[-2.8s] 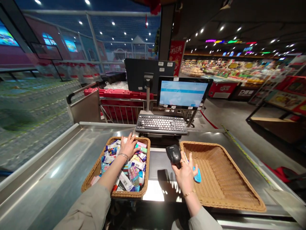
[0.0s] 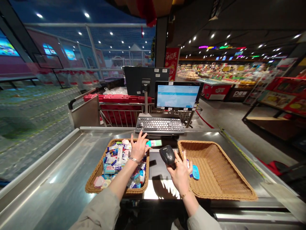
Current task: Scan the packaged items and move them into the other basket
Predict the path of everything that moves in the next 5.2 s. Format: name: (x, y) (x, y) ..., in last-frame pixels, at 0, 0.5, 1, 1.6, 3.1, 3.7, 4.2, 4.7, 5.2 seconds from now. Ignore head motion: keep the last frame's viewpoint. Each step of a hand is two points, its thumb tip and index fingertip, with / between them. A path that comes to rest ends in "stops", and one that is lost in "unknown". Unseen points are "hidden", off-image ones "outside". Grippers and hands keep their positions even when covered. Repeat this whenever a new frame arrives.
black handheld barcode scanner: (167, 155) (167, 156) (167, 156) (169, 157) (191, 159) (208, 163) (214, 167) (202, 162) (185, 159)
green and teal candy pack: (154, 143) (156, 143) (158, 144) (160, 144) (178, 146) (192, 159) (200, 167) stops
left hand: (150, 145)/(149, 141) (151, 144)/(152, 141) (152, 144)/(153, 141) (154, 145)/(155, 141) (173, 146)/(173, 142) (186, 155)/(187, 152) (190, 161)/(196, 156) (178, 159)/(180, 151) (157, 156)/(158, 149)
right hand: (170, 164)/(169, 160) (169, 165)/(168, 159) (170, 165)/(168, 158) (171, 166)/(169, 159) (192, 167)/(194, 161) (209, 172)/(210, 166) (214, 174)/(216, 168) (202, 170)/(204, 165) (185, 167)/(187, 160)

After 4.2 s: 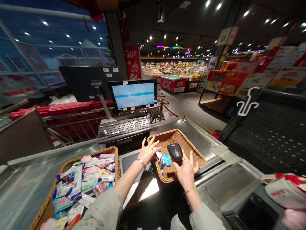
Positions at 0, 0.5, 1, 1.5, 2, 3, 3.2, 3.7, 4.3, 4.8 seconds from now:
black handheld barcode scanner: (175, 153) (166, 152) (151, 156) (143, 156) (140, 154) (140, 154) (138, 154) (136, 156) (134, 158) (135, 160)
white and blue stick pack: hidden hidden hidden (105, 162) (105, 162) (105, 162) (104, 162) (101, 161) (114, 153) (121, 152)
left hand: (157, 155)/(161, 149) (147, 158)/(147, 149) (125, 163)/(125, 155) (102, 164)/(104, 157) (100, 166)/(100, 161) (102, 163)/(100, 164) (99, 164)/(98, 163) (95, 162)/(96, 160) (108, 157)/(107, 154) (115, 155)/(115, 152)
right hand: (175, 160)/(177, 153) (166, 160)/(168, 154) (152, 163)/(153, 156) (145, 164)/(145, 157) (142, 162)/(142, 155) (141, 161)/(142, 154) (140, 161)/(141, 156) (137, 164)/(138, 159) (136, 167)/(136, 162) (137, 168)/(136, 162)

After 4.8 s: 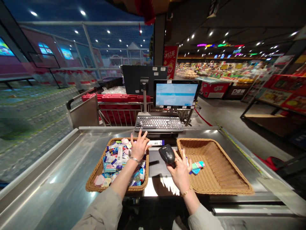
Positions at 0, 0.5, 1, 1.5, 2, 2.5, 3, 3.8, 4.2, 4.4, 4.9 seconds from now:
black handheld barcode scanner: (167, 155) (167, 154) (166, 155) (171, 155) (183, 157) (196, 157) (204, 157) (212, 160) (213, 160) (209, 159) (188, 153)
white and blue stick pack: (155, 143) (156, 142) (156, 142) (159, 142) (169, 143) (180, 147) (186, 153) (191, 162) (197, 165) (200, 167) (208, 172)
left hand: (150, 145)/(150, 141) (151, 144)/(150, 141) (151, 144)/(151, 141) (154, 144)/(154, 140) (165, 144)/(164, 140) (176, 145)/(175, 143) (183, 150)/(183, 147) (190, 156)/(190, 154) (190, 156)/(192, 151) (186, 156)/(188, 150) (168, 156)/(169, 148)
right hand: (169, 163)/(168, 157) (169, 164)/(168, 157) (168, 164)/(167, 158) (173, 164)/(172, 158) (184, 164)/(184, 157) (198, 164)/(198, 158) (204, 165)/(205, 160) (212, 167)/(213, 164) (213, 168)/(215, 164) (208, 166)/(210, 161) (189, 160)/(190, 156)

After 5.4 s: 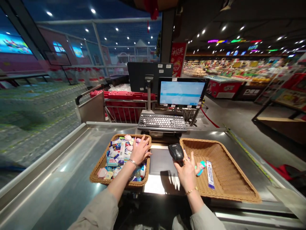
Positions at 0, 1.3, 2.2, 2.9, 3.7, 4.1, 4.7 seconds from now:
black handheld barcode scanner: (176, 152) (167, 152) (169, 153) (169, 154) (164, 156) stops
pink and light blue snack pouch: (135, 163) (135, 163) (138, 153) (147, 144) (152, 142) stops
left hand: (151, 152)/(152, 146) (129, 166)/(137, 159) (136, 155)/(138, 150) (144, 148)/(144, 143) (151, 146)/(150, 142) stops
right hand: (177, 160)/(178, 155) (169, 160)/(169, 156) (170, 161)/(170, 156) (169, 163)/(169, 158) (166, 166)/(165, 158) stops

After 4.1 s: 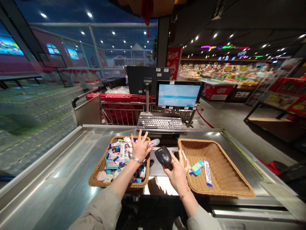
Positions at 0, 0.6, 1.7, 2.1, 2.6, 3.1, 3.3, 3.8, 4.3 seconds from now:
black handheld barcode scanner: (164, 157) (164, 156) (168, 158) (176, 157) (190, 158) (203, 161) (209, 162) (221, 168) (218, 166)
pink and light blue snack pouch: (153, 143) (154, 143) (156, 143) (163, 143) (174, 147) (184, 153) (187, 155) (194, 161) (191, 164)
left hand: (152, 147)/(151, 143) (152, 147)/(152, 143) (154, 147)/(154, 143) (161, 147)/(161, 142) (173, 150)/(174, 144) (181, 153)/(185, 148) (184, 154)/(189, 150) (192, 160)/(197, 157) (190, 159)/(195, 156)
right hand: (166, 166)/(165, 159) (167, 166)/(165, 158) (171, 167)/(169, 160) (178, 165)/(177, 158) (190, 166)/(192, 158) (204, 169)/(205, 163) (209, 170)/(209, 166) (219, 175)/(220, 170) (217, 173)/(218, 169)

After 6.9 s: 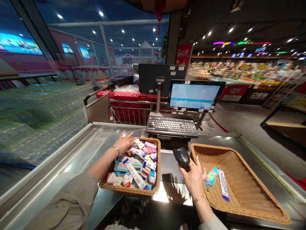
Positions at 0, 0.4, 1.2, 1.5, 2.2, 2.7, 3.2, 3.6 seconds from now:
black handheld barcode scanner: (182, 157) (180, 157) (180, 163) (180, 163) (180, 164) (180, 164) (179, 165) (183, 165)
white and blue stick pack: (138, 153) (145, 150) (161, 149) (165, 150) (168, 149) (169, 148) stops
left hand: (131, 151)/(133, 148) (139, 149)/(140, 148) (155, 151)/(155, 148) (159, 152)/(160, 149) (161, 152)/(162, 149) (163, 152)/(163, 149) stops
right hand: (182, 165)/(182, 161) (181, 167)/(180, 162) (182, 172)/(181, 165) (181, 173)/(181, 167) (182, 173)/(180, 167) (182, 174)/(181, 166) (182, 176)/(180, 170) (186, 176)/(185, 171)

